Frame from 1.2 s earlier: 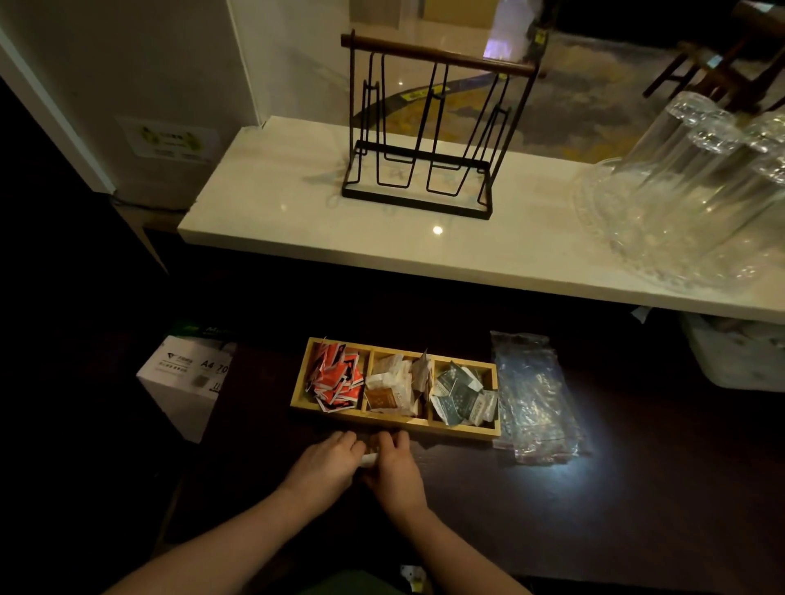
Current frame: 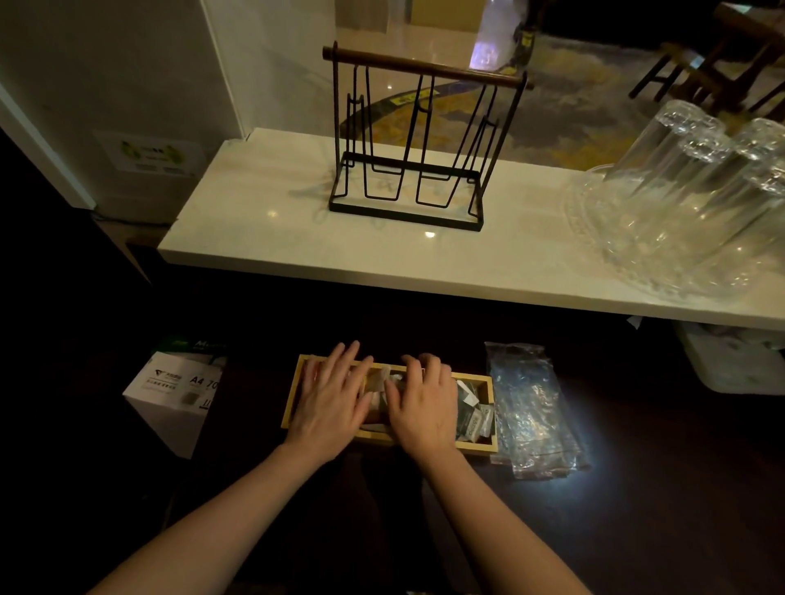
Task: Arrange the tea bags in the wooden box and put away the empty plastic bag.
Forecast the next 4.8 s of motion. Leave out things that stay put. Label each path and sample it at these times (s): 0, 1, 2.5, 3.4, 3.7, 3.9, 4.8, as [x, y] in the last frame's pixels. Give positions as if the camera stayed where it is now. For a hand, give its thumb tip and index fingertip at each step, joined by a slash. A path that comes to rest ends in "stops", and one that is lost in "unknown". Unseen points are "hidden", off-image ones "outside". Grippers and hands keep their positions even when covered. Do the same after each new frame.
clear empty plastic bags: [534, 411] [534, 411] [499, 396] [427, 416] [433, 426] [417, 407] [446, 424]
left hand: [369, 390]/[366, 357] [348, 431]/[342, 390] [399, 364]/[395, 348] [400, 396]/[400, 365] [407, 397]/[416, 392] [383, 372]/[396, 372] [426, 414]/[424, 376]
right hand: [390, 376]/[407, 358] [460, 425]/[462, 384] [505, 419]/[498, 381] [454, 356]/[454, 365] [459, 340]/[469, 341] [448, 363]/[451, 327] [494, 400]/[495, 426]

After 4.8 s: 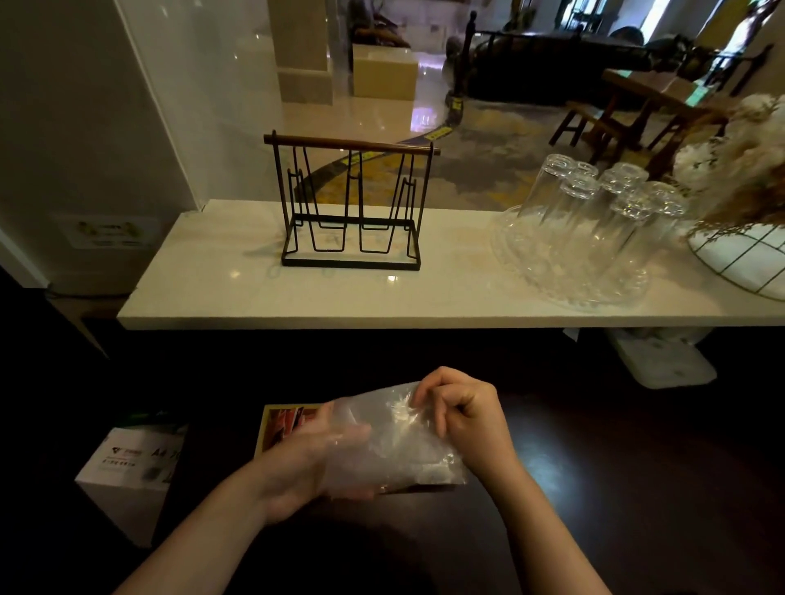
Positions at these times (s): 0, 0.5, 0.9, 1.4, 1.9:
clear empty plastic bags: [392, 439] [398, 385] [527, 455] outside outside
left hand: [375, 434]/[376, 402] [381, 427]/[392, 402] [451, 492]/[460, 485] [528, 553]/[543, 543] [563, 557]/[578, 545]
right hand: [438, 415]/[437, 436] [400, 423]/[398, 404] [491, 482]/[473, 491] outside outside

